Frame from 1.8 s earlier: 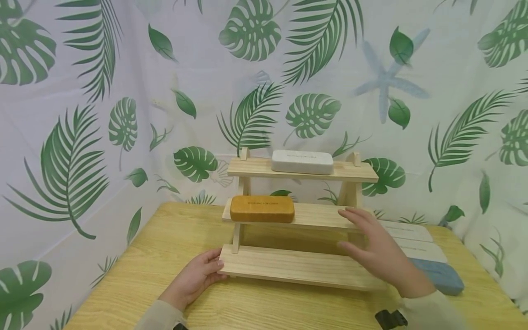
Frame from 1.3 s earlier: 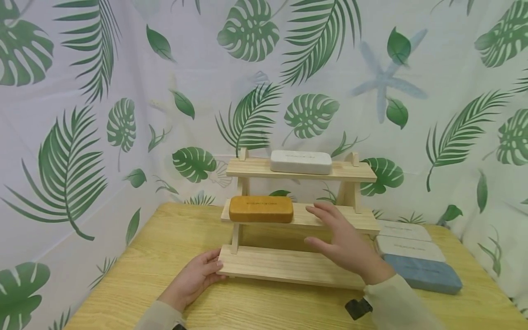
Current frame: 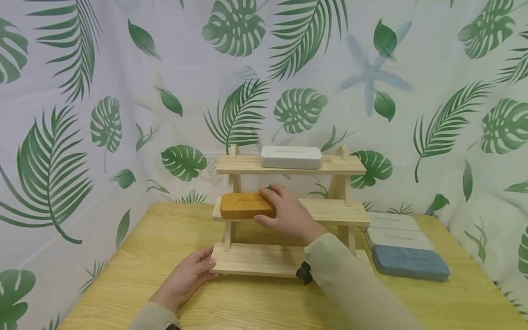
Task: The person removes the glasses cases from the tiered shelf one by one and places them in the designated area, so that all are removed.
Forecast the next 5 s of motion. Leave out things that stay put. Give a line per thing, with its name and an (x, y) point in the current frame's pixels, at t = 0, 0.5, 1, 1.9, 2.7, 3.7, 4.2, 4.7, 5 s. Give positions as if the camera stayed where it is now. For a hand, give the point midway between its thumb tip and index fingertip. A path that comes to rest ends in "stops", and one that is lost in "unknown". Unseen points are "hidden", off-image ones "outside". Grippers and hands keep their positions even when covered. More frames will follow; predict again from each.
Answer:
orange glasses case: (252, 205) (252, 206) (253, 205) (255, 209) (268, 214) (318, 231) (349, 235) (378, 246) (393, 255)
right hand: (266, 201) (264, 201) (264, 201) (268, 206) (280, 212) (326, 227) (352, 232) (378, 241) (393, 248)

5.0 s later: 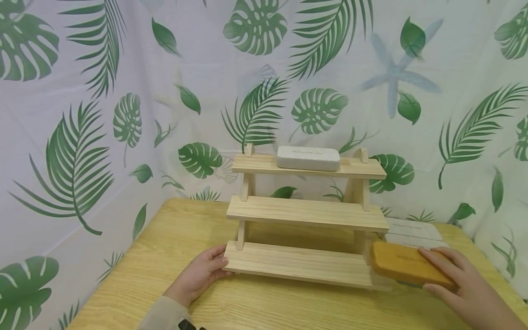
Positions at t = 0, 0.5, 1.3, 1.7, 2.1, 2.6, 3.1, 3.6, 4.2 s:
orange glasses case: (414, 265) (438, 279) (448, 301) (452, 301) (445, 293) (444, 288) stops
right hand: (413, 257) (434, 270) (442, 286) (438, 286) (435, 280) (429, 274) (424, 260) (408, 245) (386, 230)

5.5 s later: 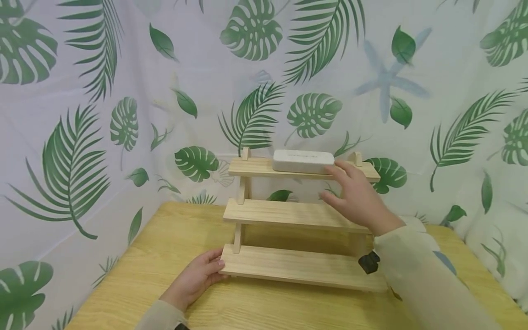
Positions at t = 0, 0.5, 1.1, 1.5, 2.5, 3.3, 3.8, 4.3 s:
white glasses case: (304, 161) (304, 160) (303, 160) (303, 160) (305, 165) (317, 178) (330, 193) (348, 208)
right hand: (324, 178) (314, 164) (310, 159) (308, 161) (312, 166) (325, 181) (337, 194) (354, 207)

